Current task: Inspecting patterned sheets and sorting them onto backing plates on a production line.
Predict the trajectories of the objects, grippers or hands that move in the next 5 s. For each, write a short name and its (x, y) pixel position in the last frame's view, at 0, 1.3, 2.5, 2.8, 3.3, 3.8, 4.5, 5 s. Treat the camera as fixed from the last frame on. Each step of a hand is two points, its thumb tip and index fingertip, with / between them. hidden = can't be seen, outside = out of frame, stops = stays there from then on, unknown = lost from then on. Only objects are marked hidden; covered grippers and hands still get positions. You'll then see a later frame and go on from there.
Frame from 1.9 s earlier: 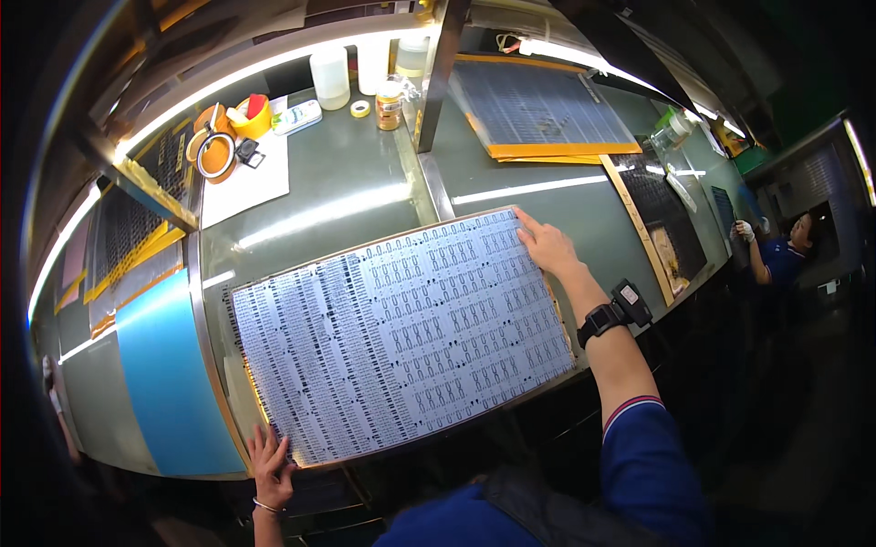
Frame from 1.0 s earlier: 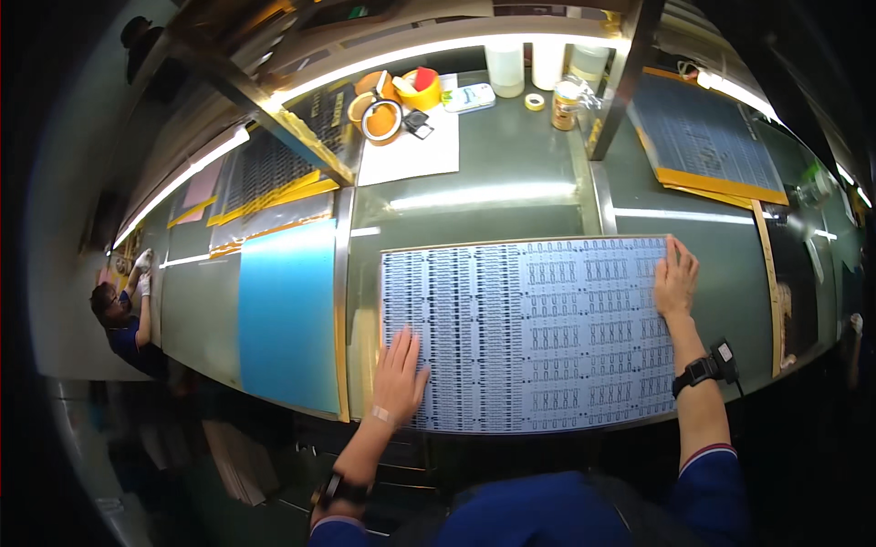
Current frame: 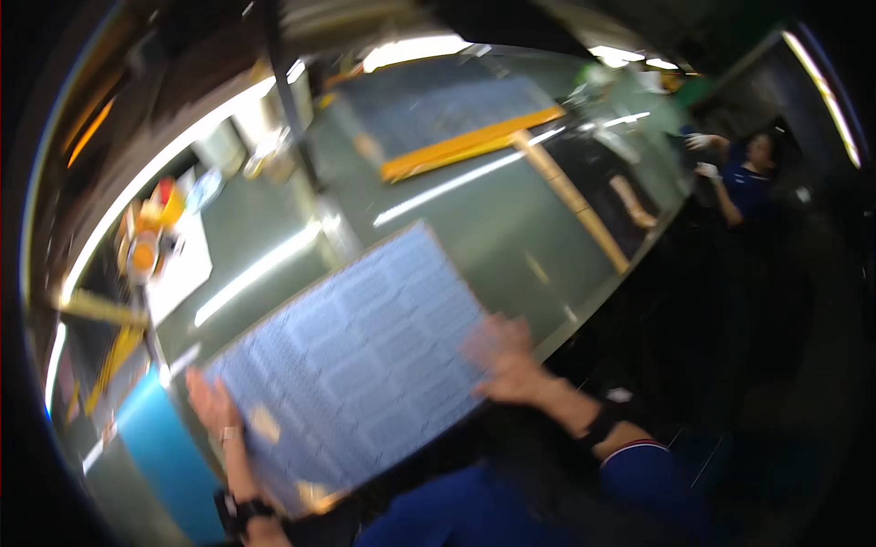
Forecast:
large patterned film on backing plate: (349, 366) (363, 360) (385, 444) hidden hidden hidden hidden hidden
blue backing plate: (167, 458) (167, 458) (167, 458) (167, 458) (167, 458) (167, 458) (212, 497) (206, 501)
left hand: (216, 383)/(194, 371) (297, 496)/(288, 485) (280, 493)/(278, 477) (233, 521)/(215, 515) unknown
right hand: (472, 393)/(465, 348) (497, 363)/(511, 340) (474, 465)/(467, 446) unknown

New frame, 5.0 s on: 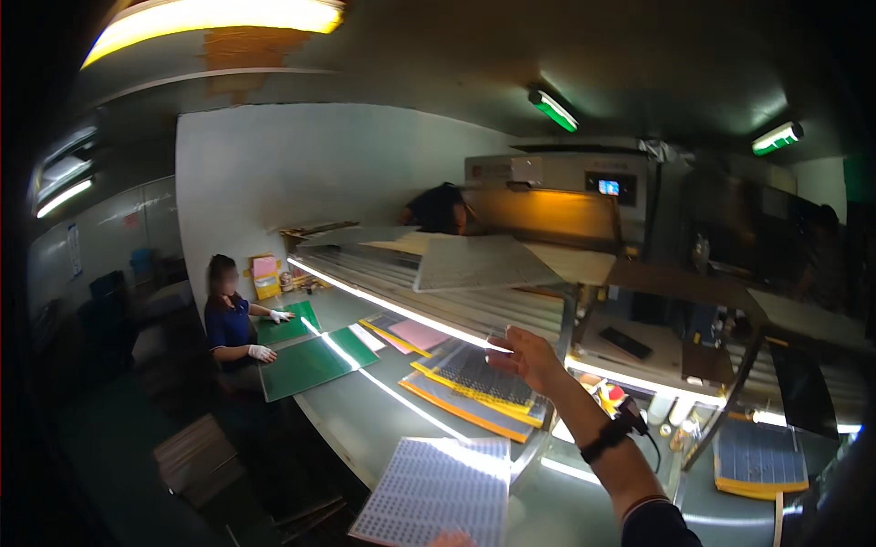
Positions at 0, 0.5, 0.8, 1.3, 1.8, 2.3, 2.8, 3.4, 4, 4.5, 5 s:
blue backing plate: (438, 492) (447, 493) (455, 512) (496, 523) (501, 528) (505, 520) (505, 524) (492, 540) outside outside outside
transparent patterned film: (438, 492) (445, 492) (452, 511) (494, 521) (502, 527) (500, 526) (506, 522) (498, 496) (490, 466) (527, 499) (526, 494)
left hand: outside/(466, 546) (388, 543)/(377, 535) (391, 546)/(388, 543) outside outside outside outside outside outside unknown
right hand: (511, 333)/(503, 332) (484, 273)/(478, 279) (485, 347)/(481, 350) outside outside outside outside (584, 440)/(572, 439) (587, 496)/(575, 495) (587, 524)/(584, 522) (579, 521)/(578, 519)

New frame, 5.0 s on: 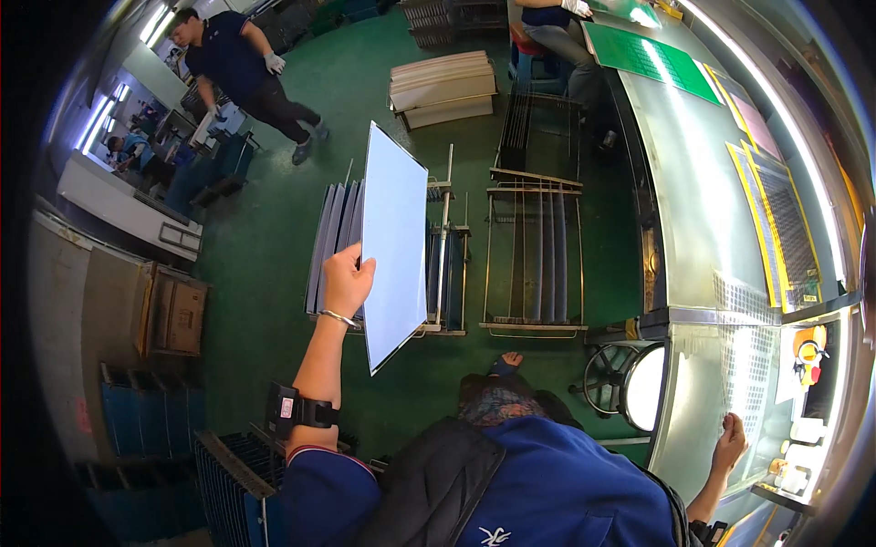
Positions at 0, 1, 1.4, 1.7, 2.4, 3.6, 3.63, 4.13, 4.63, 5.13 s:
blue backing plate: (394, 243) (406, 232) (425, 249) (425, 249) (425, 249) (425, 249) (425, 249) hidden hidden hidden
transparent patterned film: (743, 349) (745, 352) (746, 355) (742, 350) (710, 369) (705, 346) (711, 345) outside outside (684, 491)
blue backing plate: hidden hidden hidden hidden (396, 251) (424, 118) (455, 109) (757, 397) (699, 429) (703, 437)
left hand: (369, 259)/(372, 248) (384, 226)/(383, 222) (401, 213)/(379, 189) (373, 220)/(362, 215) (388, 261)/(385, 263) (334, 136)/(325, 126) (362, 127)/(353, 113) (750, 364)/(757, 369) (662, 430)/(664, 435) (693, 386)/(677, 402)
right hand: (733, 418)/(731, 415) (728, 420)/(727, 418) (728, 420)/(726, 418) (723, 417)/(722, 415) (648, 457)/(663, 453) (689, 428)/(691, 422) (693, 434)/(697, 427) outside outside outside

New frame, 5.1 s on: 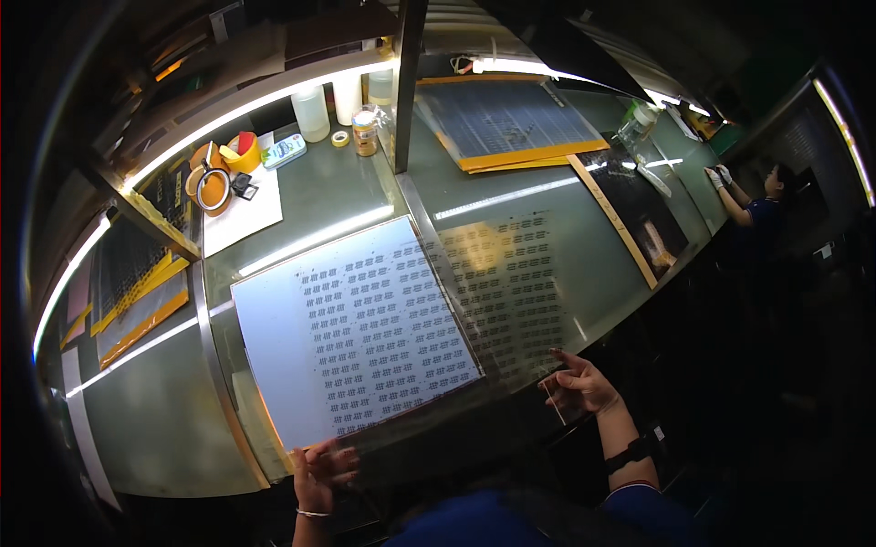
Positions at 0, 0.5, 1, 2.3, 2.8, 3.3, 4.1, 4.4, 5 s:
transparent patterned film: (431, 321) (363, 334) (356, 330) (357, 330) (356, 339) (364, 342) (367, 344) (352, 332) (355, 328)
left hand: (303, 447)/(330, 440) (287, 432)/(286, 418) (289, 438)/(276, 402) (296, 446)/(282, 401) (295, 456)/(280, 410) unknown
right hand: (562, 377)/(550, 351) (494, 350)/(482, 331) (468, 324)/(467, 311) (468, 325)/(467, 313) (418, 250)/(418, 226) (415, 237)/(409, 224) (409, 261)/(417, 230) (470, 372)/(466, 312) (468, 380)/(461, 338)

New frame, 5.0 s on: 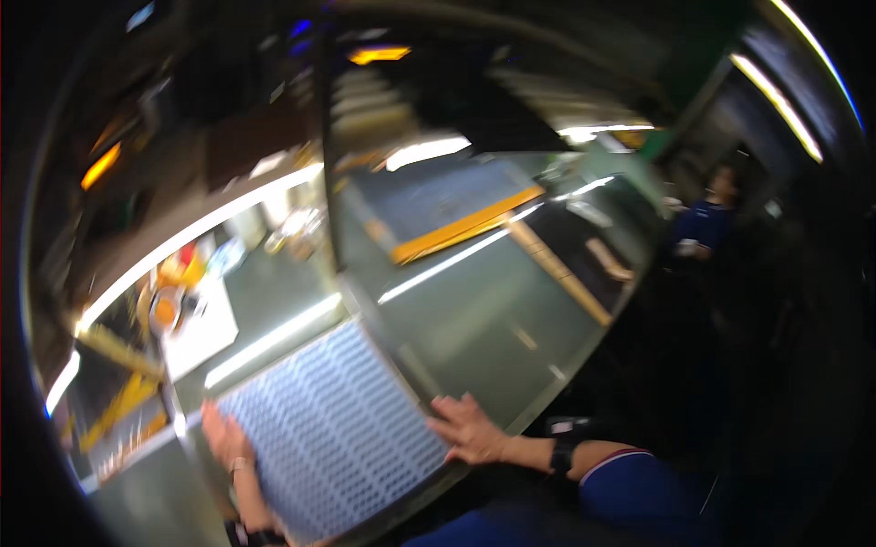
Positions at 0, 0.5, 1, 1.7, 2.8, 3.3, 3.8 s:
transparent patterned film: (328, 427) (342, 396) (342, 396) (342, 396) (344, 445) hidden hidden
blue backing plate: (328, 427) (328, 427) (328, 427) (328, 427) (347, 475) hidden hidden
left hand: (226, 421)/(210, 404) (238, 418)/(219, 405) (267, 446)/(242, 431) (328, 546)/(286, 522) outside/(262, 536) unknown
right hand: (446, 456)/(430, 422) (440, 450)/(419, 415) (347, 376)/(348, 346) (430, 477)/(436, 434) (471, 451)/(457, 439) outside (578, 420)/(558, 395)

